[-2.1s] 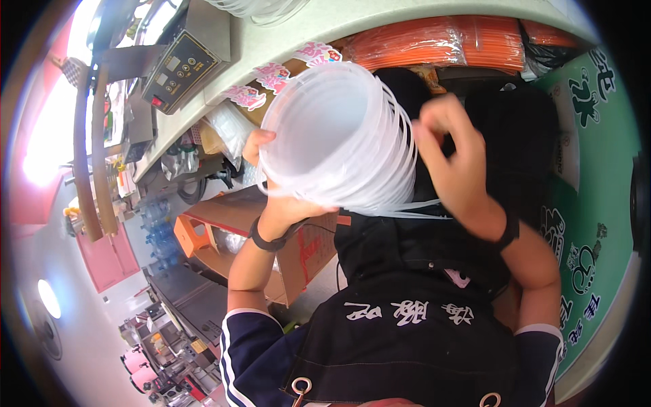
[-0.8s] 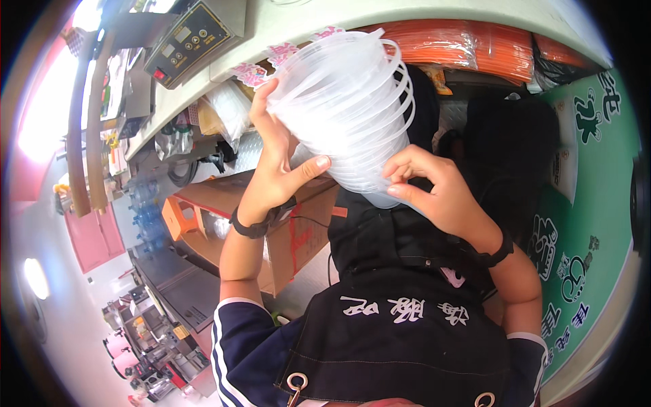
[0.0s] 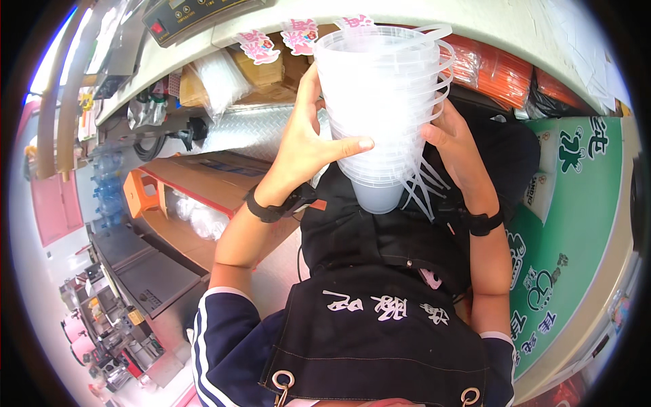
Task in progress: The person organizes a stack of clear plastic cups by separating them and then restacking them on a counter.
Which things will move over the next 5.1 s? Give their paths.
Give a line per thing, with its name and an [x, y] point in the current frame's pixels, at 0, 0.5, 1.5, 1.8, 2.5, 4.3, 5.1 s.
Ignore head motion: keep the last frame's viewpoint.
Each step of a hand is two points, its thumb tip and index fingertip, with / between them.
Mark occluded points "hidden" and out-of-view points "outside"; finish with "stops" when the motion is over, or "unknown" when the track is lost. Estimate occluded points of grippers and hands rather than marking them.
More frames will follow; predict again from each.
stack of clear plastic cups with handles: [378, 114] [375, 126] [363, 132] [363, 137] [358, 137] [361, 135] [357, 138]
left hand: [371, 151]/[321, 52] [357, 134]/[326, 65] [322, 147]/[337, 106] [322, 150]/[343, 103] [315, 149]/[338, 104] [334, 146]/[340, 100] [342, 163]/[327, 102]
right hand: [418, 127]/[411, 95] [417, 134]/[403, 96] [401, 150]/[398, 113] [529, 15]/[520, 7] [516, 19]/outside unknown

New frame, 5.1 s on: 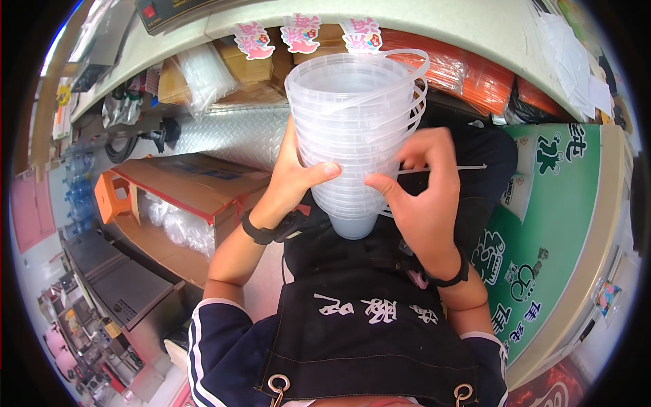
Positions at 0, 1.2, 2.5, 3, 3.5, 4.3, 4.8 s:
stack of clear plastic cups with handles: [352, 140] [327, 151] [323, 193] [300, 216] [318, 207] [329, 217] [326, 165]
left hand: [338, 165]/[318, 103] [298, 141]/[324, 102] [259, 98]/[335, 145] [240, 130]/[281, 155] [279, 140]/[319, 155] [317, 164]/[330, 145] [310, 112]/[329, 102]
right hand: [367, 187]/[390, 163] [435, 225]/[439, 200] [378, 163]/[367, 165] [365, 172]/[362, 172] [364, 181]/[366, 173] [363, 198]/[387, 171] [392, 148]/[405, 130]

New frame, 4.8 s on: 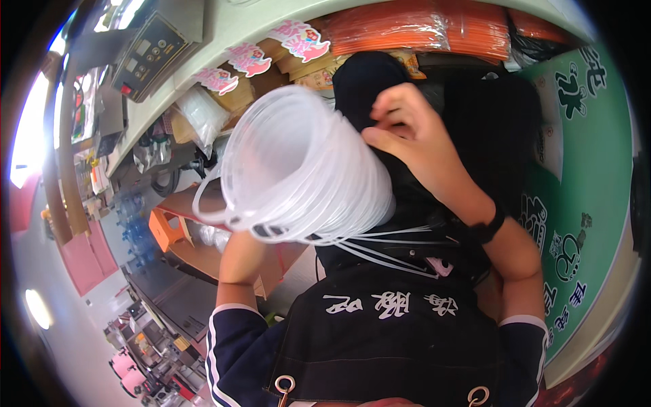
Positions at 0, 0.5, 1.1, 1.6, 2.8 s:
stack of clear plastic cups with handles: [307, 171] [327, 149] [335, 142] [344, 135] [335, 147]
left hand: [272, 130]/[297, 110] [280, 110]/[303, 87] [288, 105]/[306, 82] [287, 100]/[312, 81] [298, 102]/[321, 80]
right hand: [364, 137]/[378, 112] [375, 246]/[387, 233] [447, 206]/[447, 201] [427, 243]/[411, 241] [482, 165]/[485, 161]

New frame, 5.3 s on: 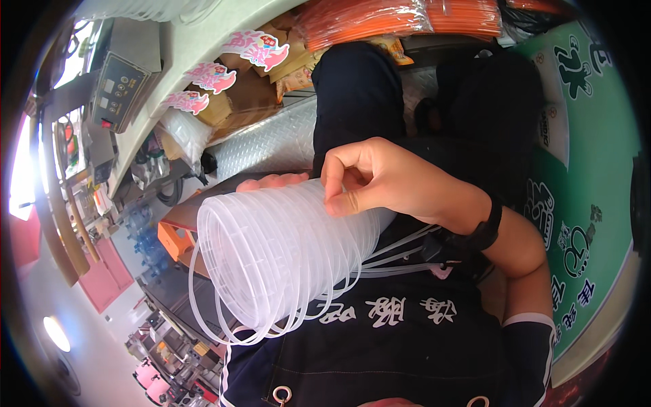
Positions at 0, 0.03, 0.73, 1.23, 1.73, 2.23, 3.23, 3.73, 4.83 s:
stack of clear plastic cups with handles: [285, 249] [285, 249] [283, 246] [282, 244] [287, 229] [296, 179] [318, 149] [312, 153] [292, 160]
left hand: [222, 204]/[268, 188] [223, 204]/[269, 187] [225, 206]/[263, 181] [229, 201]/[258, 171] [238, 190]/[264, 157] [244, 149]/[275, 120] [245, 108]/[285, 87] [240, 115]/[279, 91] [248, 147]/[270, 114]
right hand: [324, 217]/[334, 206] [325, 217]/[335, 206] [326, 219]/[338, 203] [333, 209]/[348, 182] [344, 198]/[361, 165] [368, 186]/[348, 127] [383, 272]/[389, 261] [399, 258]/[399, 254] [431, 147]/[427, 135]

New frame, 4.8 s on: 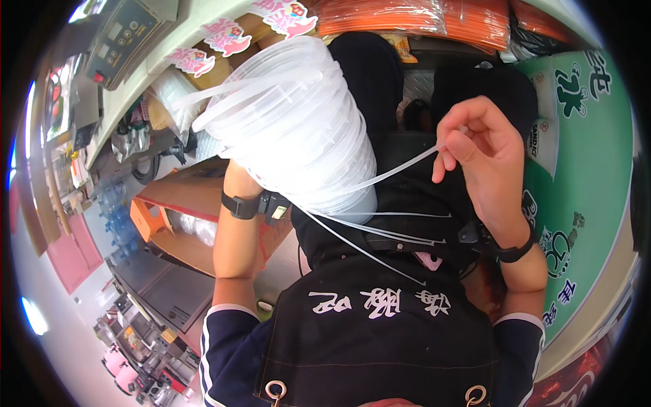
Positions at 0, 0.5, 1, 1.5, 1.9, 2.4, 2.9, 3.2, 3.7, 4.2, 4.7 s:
stack of clear plastic cups with handles: [300, 132] [281, 158] [280, 163] [282, 167] [283, 170] [284, 181] [289, 169] [289, 175] [285, 185] [287, 179] [300, 140]
left hand: [250, 116]/[275, 87] [243, 120]/[283, 94] [254, 109]/[295, 96] [250, 115]/[296, 99] [246, 112]/[295, 102] [230, 106]/[290, 118] [252, 110]/[304, 110] [239, 112]/[294, 104] [243, 115]/[295, 102] [245, 117]/[297, 101] [265, 91]/[303, 78]
right hand: [446, 134]/[443, 124] [373, 123]/[354, 139] [344, 154]/[348, 155] [349, 172]/[355, 158] [351, 170]/[357, 162] [352, 192]/[363, 172] [360, 169]/[359, 141] [362, 165]/[361, 157] [356, 196]/[358, 175] [352, 183]/[354, 151] [370, 146]/[393, 143]

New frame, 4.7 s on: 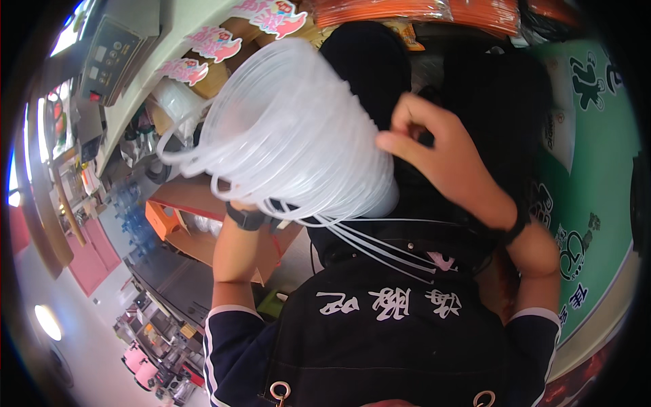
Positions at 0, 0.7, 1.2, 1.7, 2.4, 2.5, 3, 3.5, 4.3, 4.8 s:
stack of clear plastic cups with handles: [303, 140] [349, 115] [355, 112] [349, 118] [290, 179] [295, 177] [295, 198] [292, 213] [294, 201] [292, 208]
left hand: [263, 93]/[302, 75] [274, 75]/[325, 56] [274, 71]/[328, 48] [276, 86]/[324, 56] [256, 140]/[307, 104] [262, 125]/[308, 101] [273, 134]/[299, 137] [269, 151]/[294, 140] [269, 146]/[296, 133] [264, 160]/[300, 138]
right hand: [376, 146]/[401, 142] [401, 241]/[419, 237] [407, 243]/[412, 233] [452, 245]/[458, 244] [445, 142]/[407, 148] [411, 145]/[394, 147] [379, 154]/[372, 158] [355, 172]/[359, 167] [360, 147]/[344, 139] [353, 157]/[324, 139]

